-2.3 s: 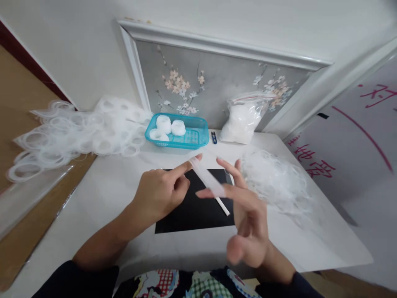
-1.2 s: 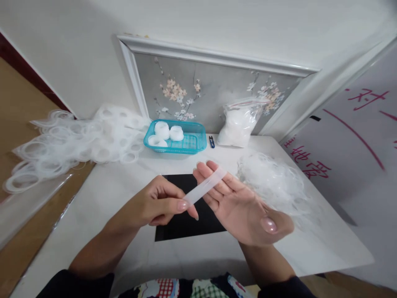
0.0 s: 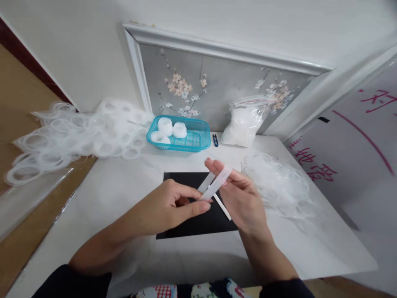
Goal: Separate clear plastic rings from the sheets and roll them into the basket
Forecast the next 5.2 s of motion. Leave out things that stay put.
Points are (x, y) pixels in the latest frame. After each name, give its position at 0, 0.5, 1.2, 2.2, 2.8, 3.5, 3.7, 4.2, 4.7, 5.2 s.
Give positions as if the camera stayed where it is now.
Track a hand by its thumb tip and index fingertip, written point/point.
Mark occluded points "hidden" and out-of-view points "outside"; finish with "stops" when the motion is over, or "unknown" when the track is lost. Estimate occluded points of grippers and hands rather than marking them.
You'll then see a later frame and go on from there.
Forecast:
bundle of translucent plastic rings: (215, 183) (204, 193) (175, 122) (176, 128) hidden hidden hidden hidden hidden hidden
white pen-shaped craft knife: (223, 208) (223, 208) (223, 208) (223, 208) (223, 208) (223, 204) (244, 191) (230, 174) (245, 172) (285, 162)
clear plastic sheet of rings: hidden hidden hidden hidden (97, 134) (82, 83) (67, 31) (197, 202) (207, 193) (218, 151)
left hand: (207, 201)/(209, 206) (190, 232)/(205, 214) (153, 171)/(155, 151) (131, 157)/(133, 147) (100, 138)/(93, 137) unknown
right hand: (222, 182)/(216, 166) (194, 184)/(192, 178) (173, 127)/(175, 125) (177, 129)/(177, 131) (211, 192)/(212, 193) (214, 205)/(217, 212) (233, 191)/(232, 198) (229, 179)/(235, 175) (237, 164)/(250, 170) (299, 140)/(314, 159)

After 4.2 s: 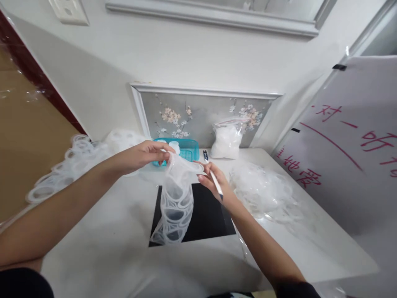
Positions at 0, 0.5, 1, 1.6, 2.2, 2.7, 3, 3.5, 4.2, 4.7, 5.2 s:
white pen-shaped craft knife: (216, 183) (228, 179) (252, 168) (219, 219) (241, 141) (262, 225) (232, 199) (215, 172) (230, 211) (255, 239) (235, 215)
clear plastic sheet of rings: (176, 197) (182, 188) (183, 156) (177, 215) (181, 152) (185, 200) (189, 211) (191, 201) stops
left hand: (171, 157)/(173, 160) (165, 145)/(165, 150) (143, 131)/(143, 131) (148, 237)/(154, 220) (142, 126)/(144, 127) (140, 218)/(140, 226) (158, 206)/(156, 210) (161, 170)/(162, 171) (166, 206)/(166, 204) (168, 203)/(169, 195) (168, 200)/(169, 198)
right hand: (200, 178)/(208, 178) (205, 167)/(219, 173) (239, 146)/(251, 158) (212, 238)/(206, 211) (233, 130)/(231, 135) (240, 208)/(237, 210) (220, 191)/(223, 197) (216, 167)/(216, 168) (226, 212)/(231, 213) (239, 226)/(248, 227) (227, 210)/(236, 213)

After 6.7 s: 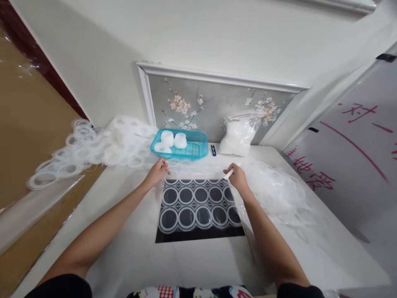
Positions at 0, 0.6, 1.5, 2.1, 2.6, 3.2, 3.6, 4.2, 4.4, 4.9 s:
white pen-shaped craft knife: (228, 175) (195, 197) (200, 202) (197, 203) (190, 222) (212, 205) (213, 204) (206, 225) (219, 191) (226, 208)
left hand: (169, 163)/(168, 166) (170, 228)/(174, 221) (173, 232)/(177, 221) (172, 231)/(176, 222) (172, 232)/(175, 222) (179, 236)/(180, 227) (191, 241)/(189, 229) (192, 243)/(189, 228) (192, 249)/(191, 225) (209, 242)/(205, 226)
right hand: (225, 171)/(230, 172) (196, 196)/(194, 181) (182, 209)/(183, 213) (179, 214)/(183, 218) (178, 224)/(177, 225) (197, 210)/(196, 212) (196, 212)/(194, 213) (196, 219)/(190, 221) (211, 192)/(206, 191) (214, 211)/(213, 212)

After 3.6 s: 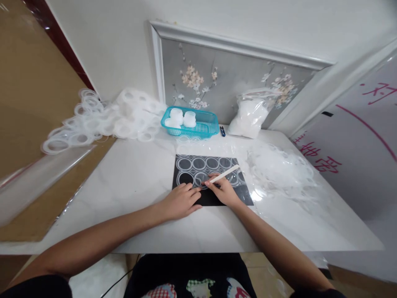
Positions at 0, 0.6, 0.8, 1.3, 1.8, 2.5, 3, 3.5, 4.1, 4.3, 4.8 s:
white pen-shaped craft knife: (222, 175) (215, 194) (229, 163) (235, 179) (232, 178) (256, 165) (242, 177) (235, 193) (256, 172) (256, 173) (260, 173)
left hand: (201, 207)/(198, 197) (202, 208)/(199, 197) (202, 213)/(200, 194) (218, 207)/(214, 195) (219, 206)/(215, 195) (223, 205)/(216, 191) (233, 201)/(228, 189) (234, 206)/(229, 187) (247, 196)/(241, 185) stops
right hand: (206, 182)/(203, 184) (205, 188)/(200, 190) (222, 164)/(216, 164) (224, 181)/(222, 184) (222, 180)/(220, 182) (246, 161)/(240, 163) (235, 177)/(231, 178) (236, 180)/(230, 180) (249, 171)/(244, 174) stops

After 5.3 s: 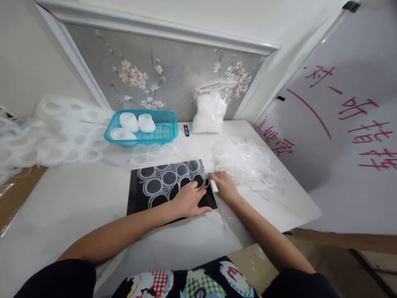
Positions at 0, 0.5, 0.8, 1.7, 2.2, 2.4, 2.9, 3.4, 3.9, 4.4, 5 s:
white pen-shaped craft knife: (213, 185) (249, 157) (218, 197) (157, 184) (161, 204) (162, 220) (180, 187) (179, 189) (192, 174) (190, 188) (212, 170)
clear plastic sheet of rings: (170, 175) (171, 179) (170, 181) (170, 185) (167, 185) (169, 184) (169, 184) (169, 185) (165, 187) (169, 183) (166, 183)
left hand: (211, 210)/(206, 193) (172, 215)/(169, 205) (150, 223)/(140, 223) (143, 232)/(141, 216) (143, 232)/(142, 214) (141, 232)/(141, 213) (154, 223)/(154, 207) (156, 223)/(159, 206) (158, 220)/(157, 209) (172, 218)/(172, 200) (175, 221)/(176, 199)
right hand: (215, 178)/(209, 176) (231, 158)/(229, 161) (213, 186)/(208, 181) (139, 198)/(144, 199) (141, 209)/(142, 210) (147, 205)/(143, 208) (161, 195)/(162, 198) (161, 199)/(160, 201) (176, 173)/(177, 175) (175, 192)/(174, 194) (196, 166)/(194, 168)

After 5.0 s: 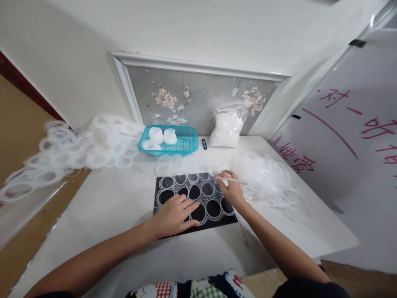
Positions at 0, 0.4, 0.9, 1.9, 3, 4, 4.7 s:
white pen-shaped craft knife: (233, 180) (225, 190) (227, 191) (243, 188) (236, 198) (238, 186) (241, 186)
left hand: (200, 226)/(199, 205) (210, 261)/(222, 234) (215, 231)/(214, 205) (225, 219)/(222, 202) (221, 218)/(224, 201) stops
right hand: (217, 176)/(215, 177) (214, 191)/(212, 193) (214, 192)/(211, 193) (228, 187)/(225, 191) (225, 192)/(219, 192) (224, 187)/(221, 188) (226, 188)/(223, 188)

